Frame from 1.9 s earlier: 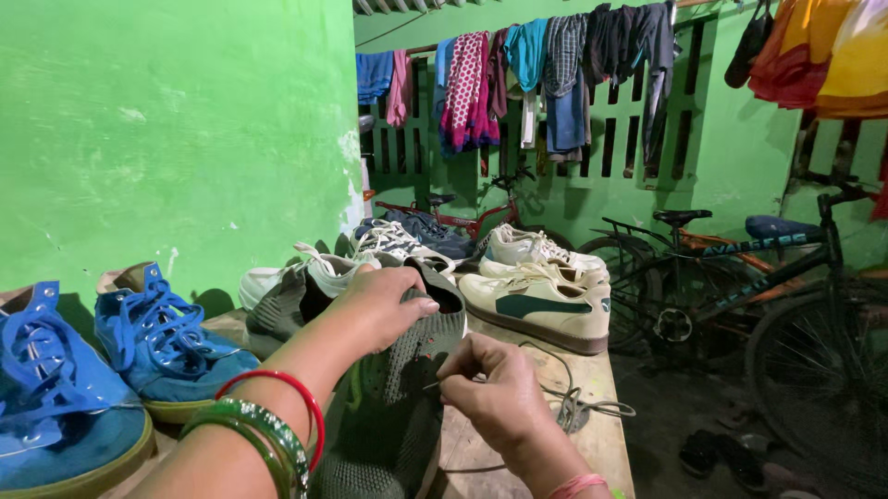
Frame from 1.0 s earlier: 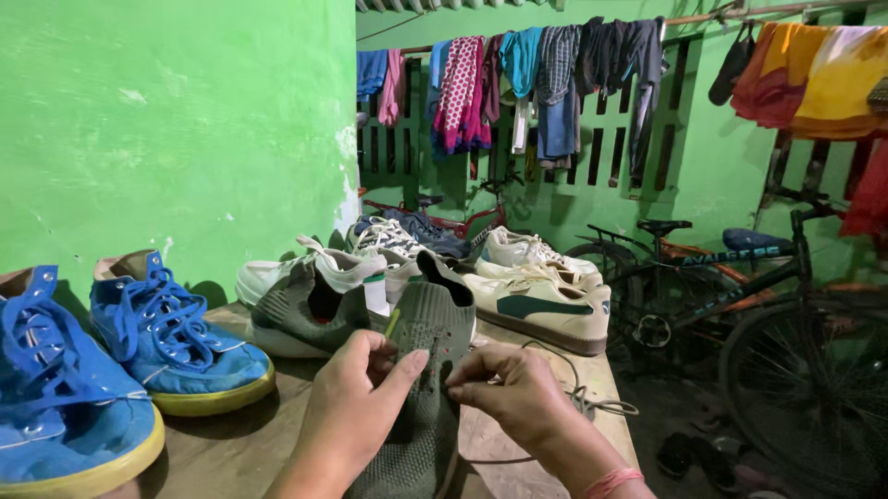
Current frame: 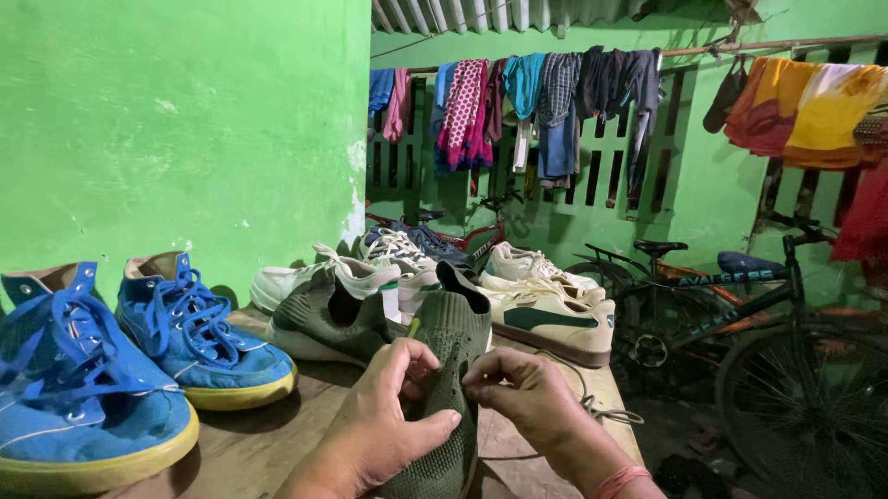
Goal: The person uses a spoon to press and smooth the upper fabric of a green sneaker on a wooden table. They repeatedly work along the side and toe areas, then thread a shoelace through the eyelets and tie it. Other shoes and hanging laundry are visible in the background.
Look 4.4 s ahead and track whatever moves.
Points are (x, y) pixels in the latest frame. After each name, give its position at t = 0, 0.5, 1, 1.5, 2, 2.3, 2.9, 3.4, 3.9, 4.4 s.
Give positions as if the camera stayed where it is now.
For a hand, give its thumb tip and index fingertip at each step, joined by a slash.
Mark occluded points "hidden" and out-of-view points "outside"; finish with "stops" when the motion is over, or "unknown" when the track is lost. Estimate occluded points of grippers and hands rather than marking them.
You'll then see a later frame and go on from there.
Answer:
dark green knit sneaker: (444, 381) (447, 381) (446, 389) (439, 397) (442, 388) (438, 392) (440, 389) (442, 396) (427, 391) (433, 387)
olive green shoelace: (580, 391) (582, 391) (587, 398) (586, 398) (586, 393) (585, 393) (521, 446) (509, 460) (436, 382) (446, 395)
left hand: (454, 417)/(433, 363) (447, 415)/(441, 391) (445, 408)/(447, 390) (448, 406)/(449, 391) (447, 403)/(449, 387) (445, 403)/(450, 386) (439, 400)/(436, 385) (432, 374)/(424, 372) (247, 318)/(255, 325) (369, 316)/(370, 319)
right hand: (473, 392)/(470, 385) (471, 398)/(471, 393) (471, 394)/(468, 391) (467, 388)/(467, 385) (469, 386)/(469, 388) (470, 384)/(468, 385) (476, 368)/(468, 384) (485, 388)/(453, 361) (494, 380)/(471, 357) (479, 396)/(483, 397)

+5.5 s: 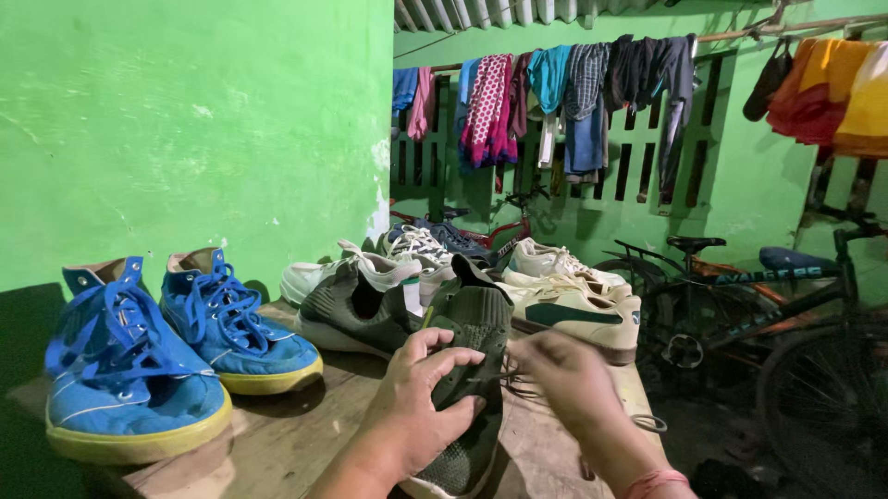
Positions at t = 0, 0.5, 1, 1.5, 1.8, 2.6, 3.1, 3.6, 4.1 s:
dark green knit sneaker: (463, 380) (460, 384) (458, 376) (444, 369) (452, 370) (474, 376) (472, 374) (465, 365) (460, 372)
olive green shoelace: (519, 384) (555, 394) (534, 388) (582, 414) (517, 400) (519, 412) (521, 425) (529, 450) (525, 452)
left hand: (474, 406)/(475, 356) (460, 402)/(468, 358) (477, 400)/(430, 320) (436, 374)/(402, 351) (434, 364)/(413, 328) (471, 339)/(473, 329) (459, 340)/(464, 330) (470, 356)/(459, 357) (466, 389)/(455, 378)
right hand: (527, 350)/(525, 352) (604, 336)/(598, 336) (544, 362)/(548, 372) (476, 327)/(477, 336) (527, 342)/(523, 349) (516, 368)/(520, 378) (513, 367)/(517, 375) (496, 374)/(499, 375) (495, 374)/(490, 380)

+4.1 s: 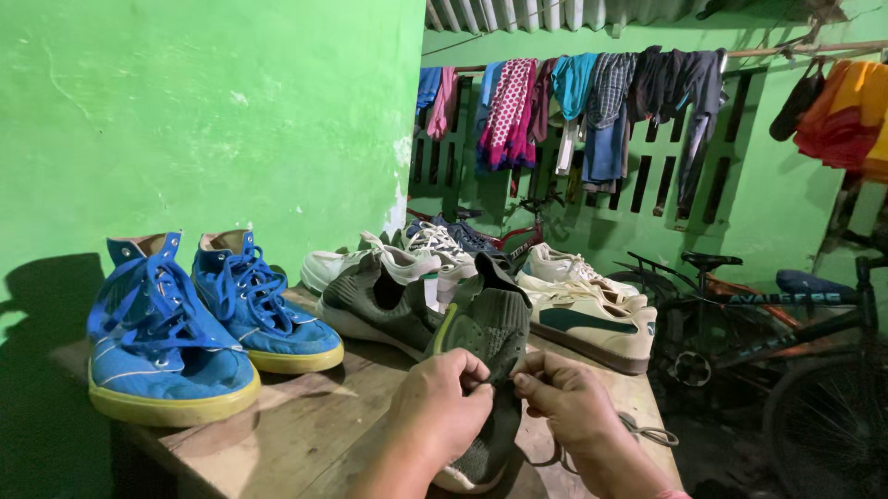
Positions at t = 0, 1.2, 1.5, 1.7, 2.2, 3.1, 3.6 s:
dark green knit sneaker: (486, 371) (492, 374) (485, 374) (488, 377) (509, 386) (470, 365) (482, 368)
olive green shoelace: (544, 455) (550, 437) (550, 441) (559, 440) (555, 384) (556, 435) (551, 427)
left hand: (491, 388)/(479, 376) (485, 367)/(474, 366) (471, 358)/(412, 341) (473, 376)/(422, 374) (526, 354)/(482, 277) (464, 309)/(441, 302) (494, 353)/(493, 363)
right hand: (517, 376)/(512, 381) (537, 359)/(536, 366) (539, 355)/(533, 361) (542, 352)/(536, 359) (569, 340)/(561, 346) (582, 342)/(576, 346) (561, 346)/(557, 346)

